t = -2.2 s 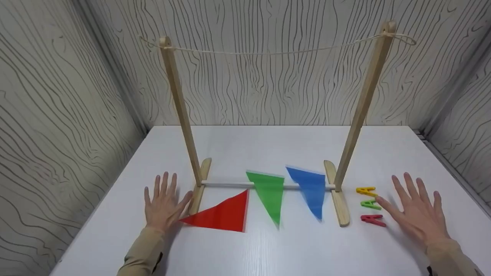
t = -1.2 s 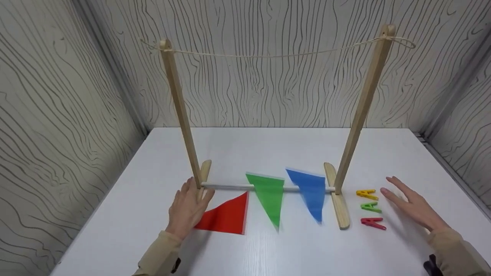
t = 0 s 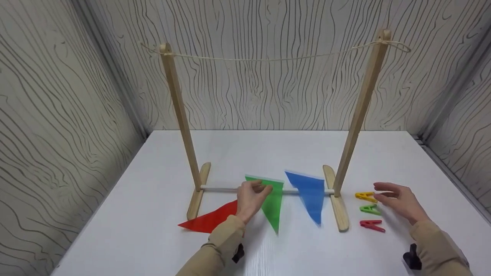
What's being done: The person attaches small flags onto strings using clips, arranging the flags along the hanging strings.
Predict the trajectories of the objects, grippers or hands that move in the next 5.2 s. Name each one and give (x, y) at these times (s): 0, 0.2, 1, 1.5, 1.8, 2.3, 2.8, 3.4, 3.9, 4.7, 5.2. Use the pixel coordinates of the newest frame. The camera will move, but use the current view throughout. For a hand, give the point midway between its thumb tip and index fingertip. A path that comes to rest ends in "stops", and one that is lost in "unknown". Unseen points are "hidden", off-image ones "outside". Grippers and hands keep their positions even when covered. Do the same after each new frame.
blue triangular flag: (309, 192) (309, 192) (309, 192) (309, 192) (309, 193) (307, 200) (307, 202) (302, 199) (301, 199) (303, 193) (304, 188)
yellow clothespin: (366, 196) (366, 196) (366, 196) (366, 196) (366, 196) (366, 196) (365, 196) (364, 191) (363, 187) (364, 178) (367, 173)
left hand: (273, 190) (280, 191) (300, 191) (306, 194) (305, 197) (305, 202) (307, 199) (307, 191) (304, 187) (301, 181) (303, 176)
right hand: (379, 196) (379, 197) (379, 199) (378, 200) (378, 200) (378, 201) (377, 202) (376, 199) (375, 193) (380, 181) (382, 177)

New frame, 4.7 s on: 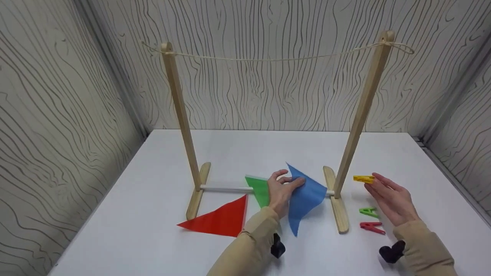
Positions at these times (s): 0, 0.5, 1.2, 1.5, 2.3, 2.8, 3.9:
blue triangular flag: (303, 194) (304, 189) (303, 179) (309, 175) (305, 164) (302, 150) (303, 128)
yellow clothespin: (364, 179) (367, 175) (368, 167) (369, 159) (377, 134) (380, 125) (384, 96)
left hand: (301, 182) (304, 177) (299, 167) (302, 166) (294, 152) (290, 141) (286, 111)
right hand: (381, 183) (382, 179) (383, 170) (386, 162) (395, 138) (398, 129) (405, 99)

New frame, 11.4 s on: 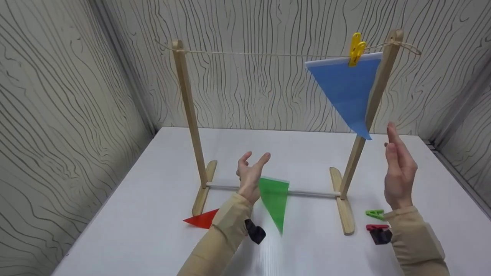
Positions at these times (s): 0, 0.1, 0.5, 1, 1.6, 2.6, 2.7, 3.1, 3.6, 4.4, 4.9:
left hand: (265, 160) (264, 167) (267, 186) (267, 194) (269, 193) (272, 194) (273, 194) (272, 191) (272, 189) (269, 185) (271, 180)
right hand: (393, 143) (387, 151) (385, 173) (392, 184) (396, 187) (394, 192) (393, 194) (387, 202) (384, 209) (385, 221) (386, 225)

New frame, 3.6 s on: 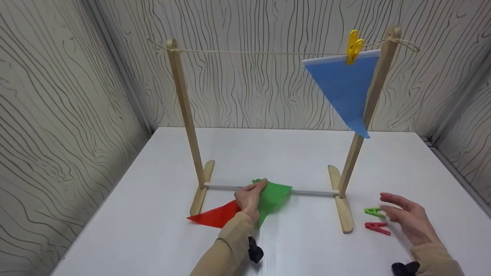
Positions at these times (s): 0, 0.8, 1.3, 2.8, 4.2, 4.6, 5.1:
green triangular flag: (271, 198) (273, 194) (274, 191) (275, 185) (275, 170) (274, 161) (276, 156)
red clothespin: (377, 228) (377, 228) (377, 228) (379, 225) (378, 204) (371, 193) (368, 180)
left hand: (270, 188) (268, 184) (270, 180) (266, 172) (269, 161) (266, 153) (262, 141)
right hand: (383, 206) (384, 219) (385, 223) (388, 231) (384, 203) (388, 194) (384, 182)

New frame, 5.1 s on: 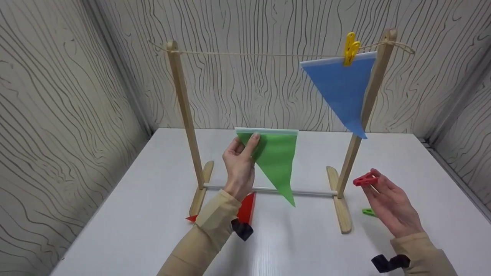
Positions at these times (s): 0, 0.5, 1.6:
green triangular flag: (275, 156) (267, 139) (270, 115)
red clothespin: (366, 180) (363, 164) (325, 82)
left hand: (262, 141) (252, 125) (254, 100)
right hand: (382, 182) (381, 168) (343, 82)

